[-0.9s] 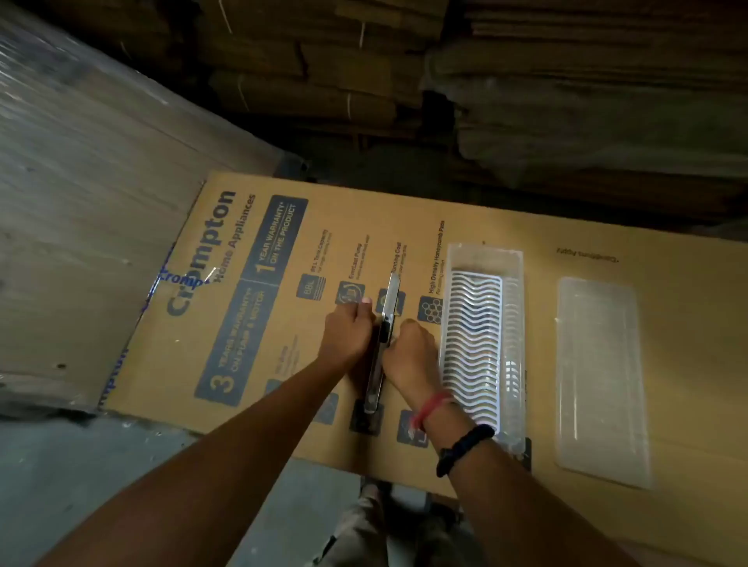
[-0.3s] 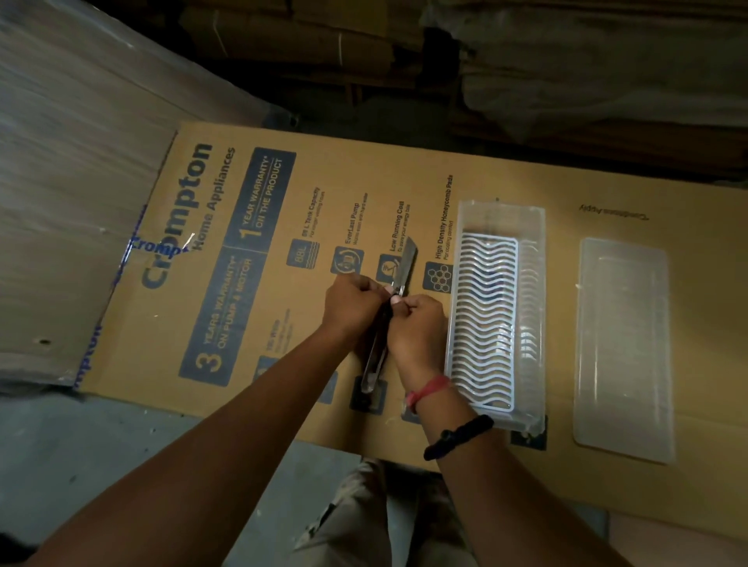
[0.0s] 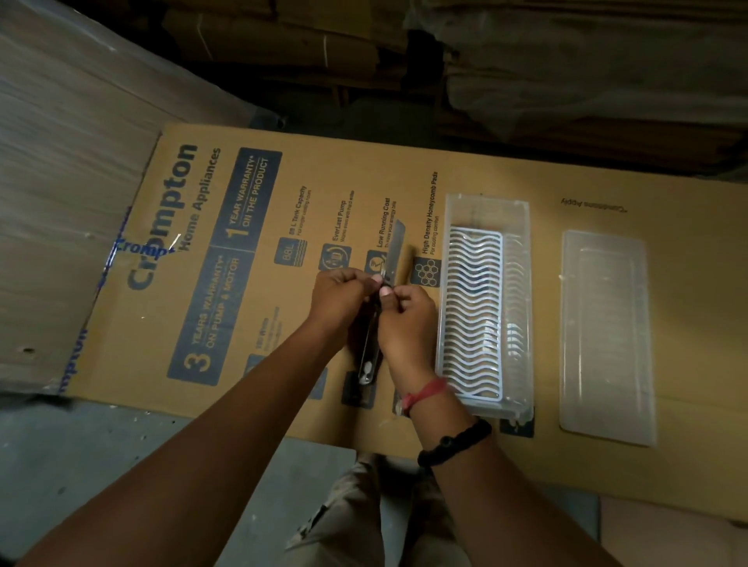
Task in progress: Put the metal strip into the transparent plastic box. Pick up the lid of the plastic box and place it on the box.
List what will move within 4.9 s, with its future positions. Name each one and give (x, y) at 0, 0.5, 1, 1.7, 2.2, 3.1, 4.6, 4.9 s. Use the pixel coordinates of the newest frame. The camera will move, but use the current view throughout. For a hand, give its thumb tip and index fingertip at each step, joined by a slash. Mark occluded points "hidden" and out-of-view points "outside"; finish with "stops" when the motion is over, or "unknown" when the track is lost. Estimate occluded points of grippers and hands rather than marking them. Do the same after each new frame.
metal strip (utility knife): (382, 303) (411, 291) (447, 298) (473, 309) (488, 307) (470, 304) stops
translucent plastic lid: (607, 333) (607, 333) (607, 333) (607, 333) (607, 333) (607, 333) (572, 294) (501, 297)
left hand: (375, 279)/(379, 292) (409, 247)/(412, 266) (443, 238)/(450, 261) (478, 280)/(470, 276) (491, 289)/(490, 275) (460, 263)/(473, 250) (449, 250)/(456, 224) (431, 254)/(437, 234)
right hand: (384, 286)/(384, 294) (414, 290)/(412, 276) (449, 325)/(459, 271) (479, 333)/(482, 284) (484, 323)/(487, 308) (486, 308)/(481, 302) (522, 276)/(587, 235) (450, 283)/(509, 243)

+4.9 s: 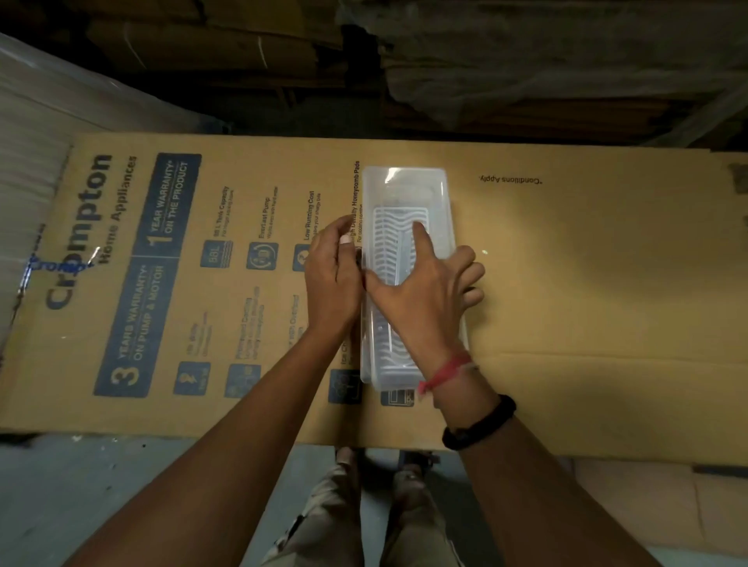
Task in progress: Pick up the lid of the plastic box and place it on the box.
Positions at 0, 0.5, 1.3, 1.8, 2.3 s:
left hand: (343, 240)/(352, 220) (352, 256)/(362, 282) (366, 255)/(366, 304) (353, 208)/(354, 239) (367, 158)/(366, 182)
right hand: (363, 265)/(420, 222) (360, 260)/(417, 226) (441, 291)/(441, 320) (450, 221)/(448, 250) (443, 180)/(440, 196)

